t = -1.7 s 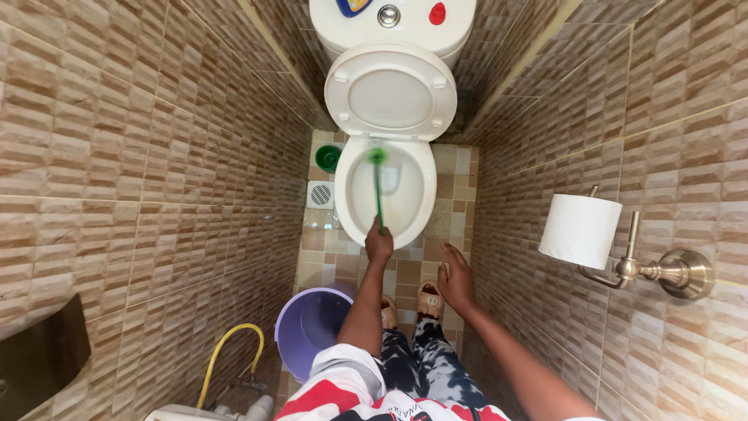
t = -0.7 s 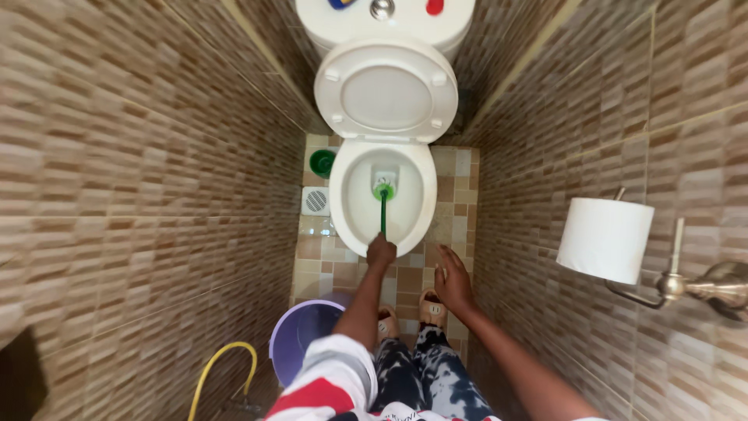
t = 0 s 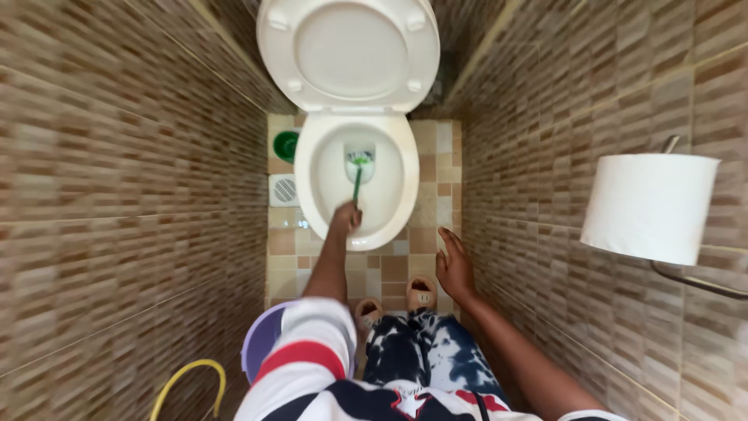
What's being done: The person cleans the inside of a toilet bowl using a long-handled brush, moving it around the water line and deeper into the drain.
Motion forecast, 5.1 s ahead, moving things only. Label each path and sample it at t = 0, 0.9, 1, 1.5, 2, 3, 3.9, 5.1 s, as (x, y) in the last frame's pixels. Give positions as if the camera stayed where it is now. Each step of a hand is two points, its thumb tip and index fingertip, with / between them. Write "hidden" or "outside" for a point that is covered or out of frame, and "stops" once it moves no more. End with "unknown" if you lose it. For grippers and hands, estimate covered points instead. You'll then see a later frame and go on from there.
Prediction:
green toilet brush: (358, 181) (371, 65) (323, 62) (389, 84) (257, 116) (270, 109) (271, 143) (315, 245)
white toilet seat ring: (349, 44) (349, 44) (349, 44) (349, 44) (344, 55) (344, 52) (350, 72) (361, 179)
left hand: (356, 198)/(360, 204) (354, 190)/(339, 158) (348, 194)/(331, 160) (357, 193)/(346, 158) (301, 186)/(280, 158) (305, 180)/(292, 154) (308, 204)/(306, 186) (321, 279)/(323, 263)
right hand: (439, 251)/(440, 227) (479, 263)/(476, 232) (485, 248)/(481, 220) (487, 262)/(486, 232) (450, 259)/(445, 227) (422, 223)/(412, 188) (427, 229)/(418, 193) (452, 269)/(446, 239)

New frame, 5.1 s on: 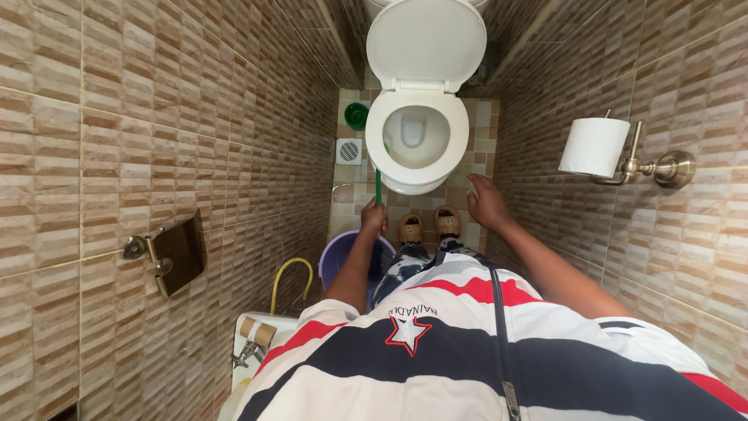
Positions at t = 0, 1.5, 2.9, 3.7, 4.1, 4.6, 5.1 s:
green toilet brush: (379, 180) (408, 154) (423, 142) (400, 125) (400, 133) (415, 138) (424, 150)
white toilet seat ring: (417, 136) (406, 148) stops
left hand: (381, 203)/(382, 194) (402, 185)/(399, 180) (415, 190)/(409, 174) (410, 166)/(402, 156) (409, 169)/(402, 160) (416, 172)/(412, 166) (419, 187)/(417, 175)
right hand: (471, 193)/(469, 175) (452, 168)/(451, 152) (457, 158)/(457, 141) (466, 167)/(464, 149) stops

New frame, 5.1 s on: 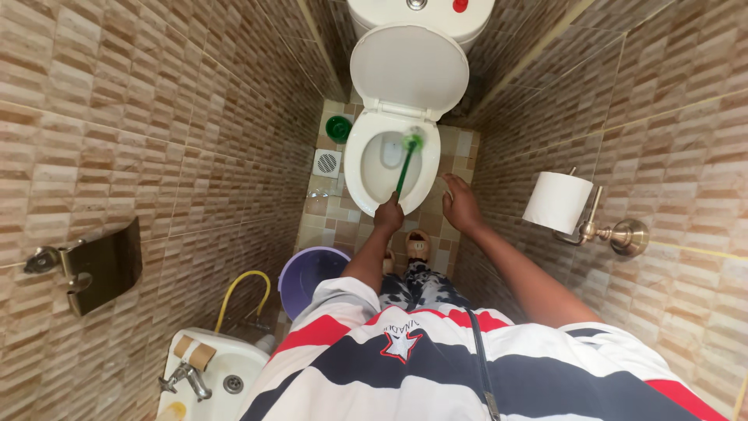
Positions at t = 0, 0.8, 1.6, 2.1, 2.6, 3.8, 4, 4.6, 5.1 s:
green toilet brush: (406, 166) (396, 202) (409, 198) (345, 207) (347, 183) (356, 238) (398, 232) (362, 185) (379, 168)
left hand: (397, 204)/(396, 190) (367, 233)/(378, 218) (381, 237)/(389, 220) (330, 240)/(332, 228) (339, 223)/(337, 204) (346, 276)/(348, 260) (378, 264)/(381, 251) (356, 217)/(355, 209) (374, 187)/(373, 186)
right hand: (446, 194)/(444, 175) (445, 228)/(446, 207) (446, 226)/(447, 208) (434, 220)/(433, 201) (428, 222)/(427, 202) (425, 220)/(423, 201) (420, 222)/(417, 203) (427, 221)/(425, 203) (413, 181)/(412, 166)

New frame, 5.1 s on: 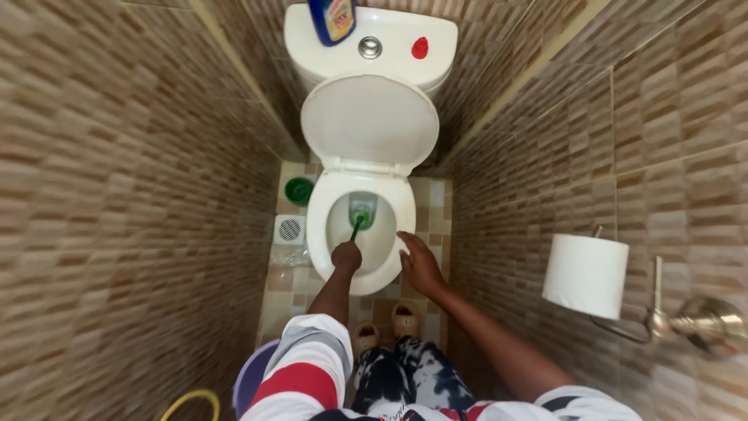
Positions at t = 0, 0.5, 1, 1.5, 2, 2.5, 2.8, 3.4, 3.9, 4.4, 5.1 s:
green toilet brush: (356, 229) (358, 210) (353, 236) (346, 176) (370, 176) (337, 159) (334, 155) (374, 153) (401, 187) (348, 169) (349, 204)
left hand: (353, 252)/(352, 251) (363, 231)/(363, 234) (360, 273)/(355, 260) (377, 240)/(361, 218) (390, 229)/(385, 210) (370, 218)/(361, 198) (366, 219)/(351, 191) (399, 230)/(380, 202) (393, 233)/(392, 220) (377, 225)/(358, 207) (355, 284)/(342, 258)
right hand: (401, 250)/(398, 231) (409, 244)/(407, 226) (423, 256)/(420, 231) (445, 264)/(442, 236) (457, 271)/(455, 242) (458, 272)/(454, 242) (457, 271)/(453, 243) (456, 277)/(450, 248) (457, 283)/(452, 255) (443, 280)/(436, 254) (426, 284)/(416, 259)

